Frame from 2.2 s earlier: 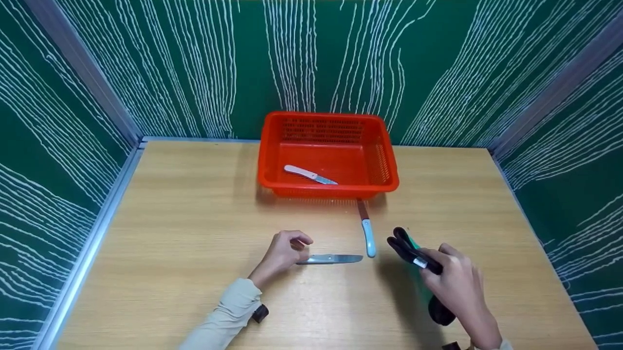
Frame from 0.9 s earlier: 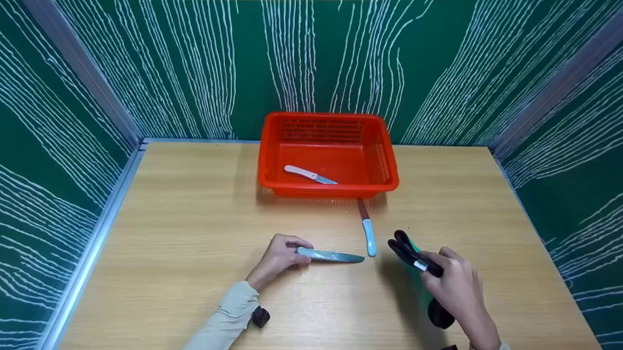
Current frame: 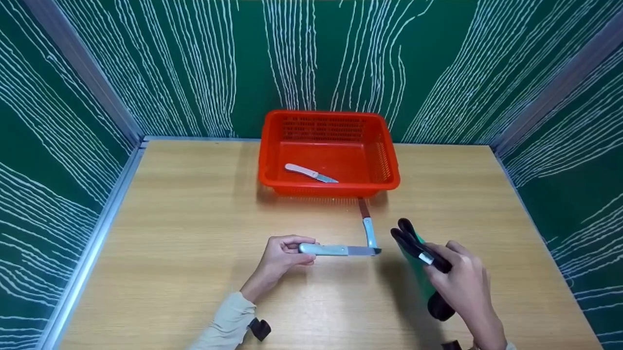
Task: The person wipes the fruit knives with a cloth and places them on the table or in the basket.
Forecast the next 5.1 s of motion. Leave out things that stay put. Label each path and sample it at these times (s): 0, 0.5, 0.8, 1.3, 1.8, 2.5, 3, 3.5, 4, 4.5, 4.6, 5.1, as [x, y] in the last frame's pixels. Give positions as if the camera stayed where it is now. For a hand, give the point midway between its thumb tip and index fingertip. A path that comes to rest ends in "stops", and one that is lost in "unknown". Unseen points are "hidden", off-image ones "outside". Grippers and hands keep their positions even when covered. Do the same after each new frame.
grey-green handled fruit knife: [340, 250] [349, 256] [352, 255] [352, 258] [343, 258] [350, 259] [351, 260] [347, 259] [342, 257] [339, 255] [340, 256] [345, 256]
folded green and black cloth: [422, 263] [402, 262] [389, 249] [388, 249] [397, 253] [403, 255] [386, 251] [390, 252] [394, 254] [403, 257] [403, 256] [392, 253]
left hand: [327, 248] [336, 257] [340, 257] [336, 258] [329, 258] [335, 261] [337, 260] [332, 260] [326, 258] [325, 256] [325, 256] [331, 256]
right hand: [439, 253] [419, 251] [393, 255] [390, 259] [409, 255] [415, 249] [384, 266] [395, 261] [406, 256] [414, 249] [413, 248] [405, 251]

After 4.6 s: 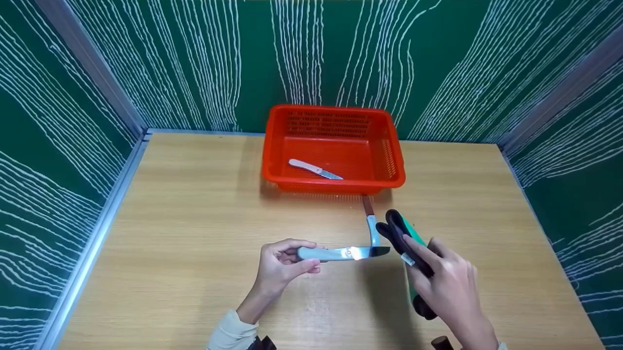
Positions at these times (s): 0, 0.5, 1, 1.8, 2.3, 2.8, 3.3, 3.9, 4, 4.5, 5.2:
grey-green handled fruit knife: [344, 254] [350, 254] [351, 255] [343, 253] [340, 253] [348, 255] [349, 255] [342, 253] [340, 253] [333, 248] [332, 246]
folded green and black cloth: [408, 255] [398, 252] [389, 250] [396, 252] [406, 254] [392, 251] [385, 250] [390, 253] [392, 252] [399, 258] [400, 261]
left hand: [329, 253] [335, 254] [336, 254] [326, 252] [323, 252] [331, 254] [333, 254] [325, 252] [324, 252] [316, 248] [311, 243]
right hand: [419, 247] [410, 250] [389, 263] [411, 258] [418, 253] [403, 256] [387, 262] [401, 260] [404, 259] [413, 261] [414, 265]

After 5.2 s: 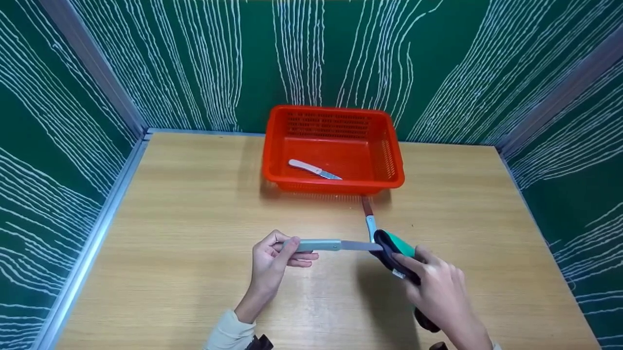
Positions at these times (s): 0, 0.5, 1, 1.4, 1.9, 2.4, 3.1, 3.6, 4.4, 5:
grey-green handled fruit knife: [332, 245] [332, 247] [334, 242] [332, 248] [337, 251] [340, 255] [335, 258] [333, 254] [341, 250] [340, 251]
folded green and black cloth: [399, 261] [399, 260] [402, 260] [408, 260] [401, 254] [376, 249] [374, 257] [398, 256] [374, 247] [376, 247]
left hand: [311, 242] [314, 238] [318, 240] [322, 249] [328, 252] [332, 254] [325, 257] [323, 254] [335, 250] [329, 251]
right hand: [413, 264] [414, 265] [415, 262] [421, 254] [416, 246] [374, 260] [388, 261] [414, 255] [385, 254] [385, 257]

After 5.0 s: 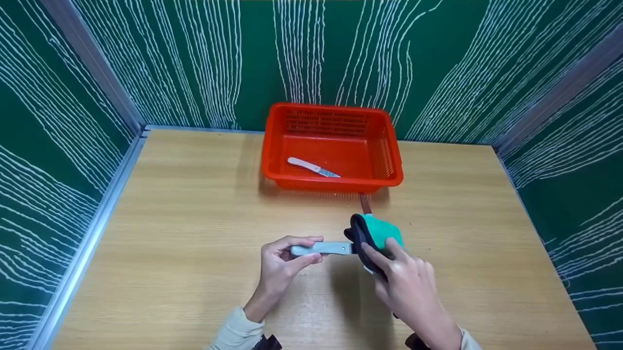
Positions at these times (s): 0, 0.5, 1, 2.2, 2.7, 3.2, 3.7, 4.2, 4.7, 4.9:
grey-green handled fruit knife: [340, 248] [335, 246] [336, 243] [342, 244] [334, 244] [330, 241] [340, 244] [342, 246] [340, 242] [337, 234]
folded green and black cloth: [376, 244] [383, 246] [392, 246] [374, 243] [378, 245] [391, 247] [382, 244] [371, 244] [377, 246] [389, 247]
left hand: [328, 248] [323, 247] [324, 245] [330, 246] [324, 245] [321, 243] [332, 243] [335, 245] [327, 240] [323, 230]
right hand: [384, 254] [399, 251] [408, 245] [380, 251] [394, 249] [408, 245] [397, 242] [371, 253] [391, 252] [404, 251]

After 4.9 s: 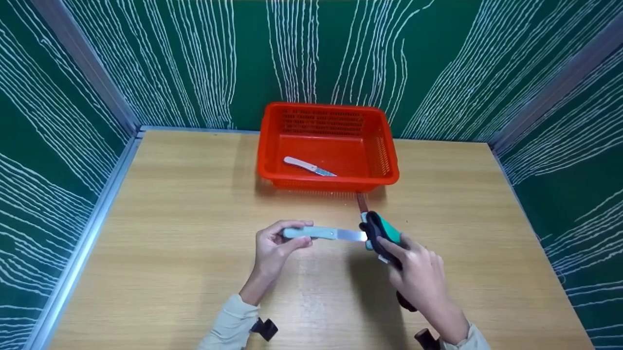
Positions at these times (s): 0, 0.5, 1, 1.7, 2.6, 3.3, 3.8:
grey-green handled fruit knife: [328, 233] [319, 179] [318, 149] [312, 148] [313, 155] stops
folded green and black cloth: [385, 245] [399, 261] [409, 263] [412, 261] [417, 264] stops
left hand: [319, 229] [309, 176] [313, 147] [315, 142] [313, 149] [337, 145] [345, 157]
right hand: [400, 249] [413, 257] [421, 259] [423, 257] [431, 261] stops

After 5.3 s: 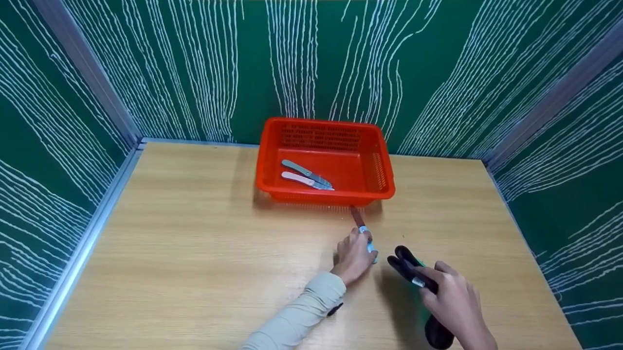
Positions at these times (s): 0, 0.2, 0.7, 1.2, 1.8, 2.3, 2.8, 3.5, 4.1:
light blue handled fruit knife: [364, 231] [363, 231] [367, 232] [361, 235] [355, 233] [353, 231] [358, 244] [362, 263] [362, 266]
folded green and black cloth: [418, 280] [418, 280] [418, 283] [417, 282] [417, 281] [422, 279] [423, 268] [395, 262] [393, 262]
left hand: [387, 244] [388, 242] [376, 239] [369, 240] [363, 235] [354, 229] [353, 241] [359, 261] [353, 268]
right hand: [431, 275] [433, 276] [433, 277] [432, 277] [431, 276] [436, 269] [443, 248] [406, 266] [401, 274]

